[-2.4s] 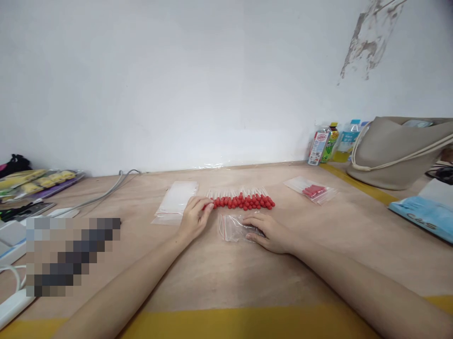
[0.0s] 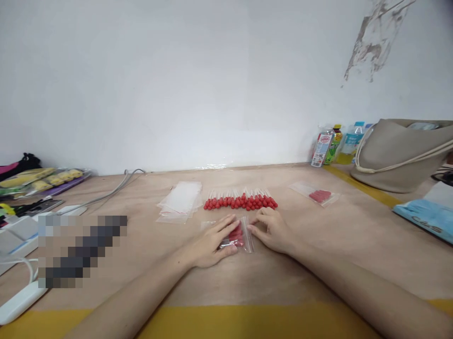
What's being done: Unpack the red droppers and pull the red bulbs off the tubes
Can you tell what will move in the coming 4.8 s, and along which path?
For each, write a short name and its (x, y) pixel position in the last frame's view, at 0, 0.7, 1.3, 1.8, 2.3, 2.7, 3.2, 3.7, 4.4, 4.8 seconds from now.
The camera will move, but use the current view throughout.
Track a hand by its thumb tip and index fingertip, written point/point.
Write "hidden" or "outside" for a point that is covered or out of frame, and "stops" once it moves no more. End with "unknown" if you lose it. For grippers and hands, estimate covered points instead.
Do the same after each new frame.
left hand: (236, 250)/(241, 221) (235, 234)/(243, 222) (247, 233)/(250, 227) (245, 228)/(243, 229) (239, 223)/(241, 227) (240, 226)/(244, 229) (236, 226)/(237, 232) (234, 231)/(240, 217) (234, 240)/(236, 216) (234, 241)/(235, 218)
right hand: (249, 228)/(251, 227) (244, 231)/(249, 236) (240, 234)/(250, 237) (245, 227)/(249, 235) (250, 231)/(248, 232) (250, 227)/(246, 233) (250, 230)/(247, 235) (247, 227)/(240, 225) (242, 233)/(240, 227) (247, 222)/(247, 220)

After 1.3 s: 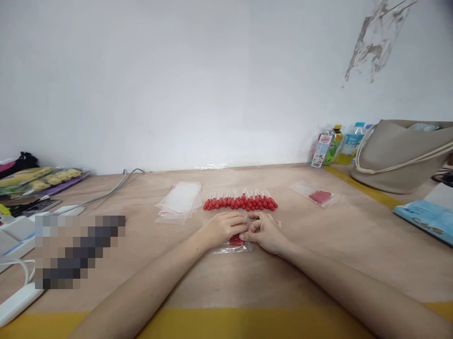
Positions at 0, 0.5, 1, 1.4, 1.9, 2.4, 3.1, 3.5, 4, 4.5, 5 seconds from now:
clear zip bag: (232, 240) (232, 240) (229, 239) (229, 240) (229, 239) (232, 233) stops
small bunch of red-bulb droppers: hidden hidden hidden hidden hidden hidden (236, 226) (241, 222) (254, 216) (278, 194) (276, 196)
left hand: (246, 234)/(250, 229) (245, 229)/(243, 231) (239, 224)/(240, 228) (239, 227)/(244, 230) (236, 227)/(237, 233) (233, 232)/(240, 218) (233, 242)/(235, 217) (233, 242)/(235, 218) stops
right hand: (240, 235)/(249, 238) (244, 228)/(248, 236) (249, 232)/(247, 233) (249, 228)/(246, 234) (249, 231)/(246, 236) (247, 228)/(240, 226) (241, 234)/(239, 228) (246, 223)/(246, 221) (267, 210)/(267, 208) (283, 198)/(280, 195) (276, 199)/(272, 198)

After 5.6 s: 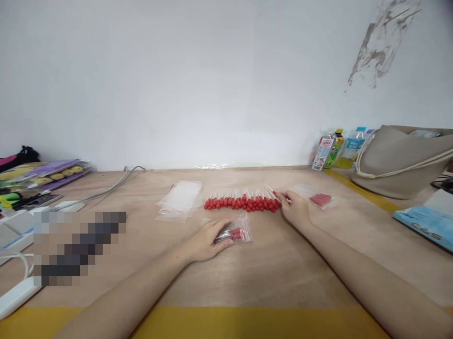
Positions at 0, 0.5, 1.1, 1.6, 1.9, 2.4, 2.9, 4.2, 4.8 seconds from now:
clear zip bag: (233, 231) (233, 230) (232, 231) (233, 230) (232, 228) (232, 230) (231, 232) (183, 197) (182, 194)
clear zip bag: (316, 197) (316, 197) (316, 197) (316, 197) (316, 197) (316, 197) (316, 197) (315, 195) (314, 179)
small bunch of red-bulb droppers: (234, 234) (234, 234) (234, 234) (241, 227) (269, 195) (275, 196) (277, 200) stops
left hand: (232, 242)/(234, 222) (231, 241)/(234, 222) (233, 245)/(235, 220) (233, 245)/(234, 220) (232, 243)/(234, 217) (231, 245)/(237, 228) (227, 230)/(231, 219) (179, 199)/(170, 191) (192, 205)/(186, 197)
right hand: (279, 195)/(276, 195) (288, 195)/(286, 195) (241, 240)/(240, 236) (245, 226)/(245, 223) (279, 194)/(279, 191) (280, 203)/(274, 200) (240, 256)/(229, 242) (312, 197)/(319, 194) (315, 187)/(313, 183)

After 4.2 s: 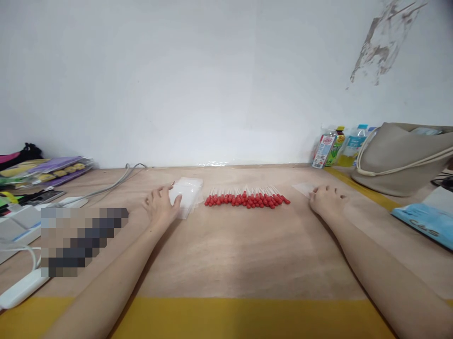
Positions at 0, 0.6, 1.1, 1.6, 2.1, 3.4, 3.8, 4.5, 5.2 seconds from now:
clear zip bag: (314, 192) (314, 177) (227, 234) (230, 234) (231, 237) (231, 232) (229, 237) (230, 237) (226, 241)
left hand: (179, 196)/(171, 188) (193, 202)/(187, 194) (224, 222)/(230, 212) (234, 241)/(240, 221) (237, 245)/(244, 223) (231, 235)/(239, 220) (235, 225)/(247, 222) (237, 225)/(240, 227) (237, 226)/(235, 230)
right hand: (312, 194)/(318, 191) (315, 185)/(313, 181) (233, 244)/(231, 239) (251, 231)/(248, 231) (242, 219)/(244, 220) (243, 233)/(242, 217) (240, 232)/(243, 214) (246, 229)/(242, 225) (247, 225)/(246, 232)

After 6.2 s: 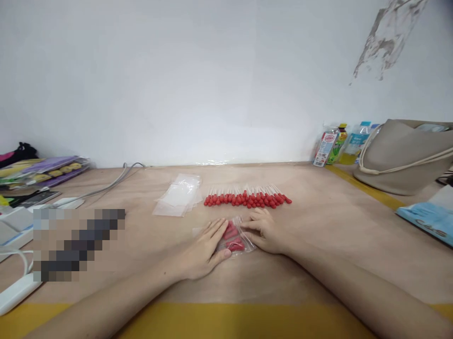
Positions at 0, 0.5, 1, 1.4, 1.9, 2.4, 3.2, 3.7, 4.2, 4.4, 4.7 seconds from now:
clear zip bag: (231, 238) (235, 230) (235, 230) (235, 229) (235, 230) hidden hidden hidden hidden (235, 231) (234, 231)
small bunch of red-bulb droppers: hidden hidden (241, 226) (251, 221) (284, 183) (279, 193) stops
red-bulb dropper: hidden hidden hidden (251, 223) (251, 223) (251, 223) (251, 223) (251, 223) (251, 223) (267, 208) (284, 187)
left hand: (229, 252)/(229, 221) (235, 242)/(239, 211) (235, 243)/(238, 214) (234, 242)/(235, 214) (234, 242)/(234, 215) unknown
right hand: (244, 234)/(240, 233) (247, 234)/(245, 226) (242, 228)/(242, 227) (258, 219)/(261, 217) (296, 181)/(295, 177) (286, 198)/(281, 197) (285, 197)/(281, 197) (285, 196)/(282, 196) (256, 224)/(253, 224) (275, 205)/(274, 206) (286, 186)/(287, 187)

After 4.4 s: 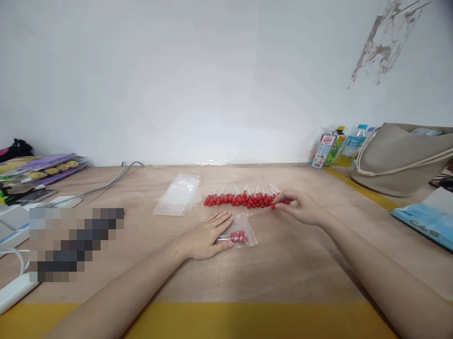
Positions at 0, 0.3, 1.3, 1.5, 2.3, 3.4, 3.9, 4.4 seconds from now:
red-bulb dropper: (268, 208) (284, 188) (284, 198) (284, 198) (284, 198) hidden hidden hidden
small bunch of red-bulb droppers: (235, 236) (235, 236) (235, 236) (235, 236) (241, 228) (239, 189) (244, 195) (244, 196)
right hand: (276, 205)/(274, 206) (286, 187)/(287, 188) (245, 237)/(241, 231) (248, 235)/(242, 236) (246, 233)/(244, 225) (242, 195)/(234, 193) (247, 207)/(244, 206) (250, 242)/(241, 235)

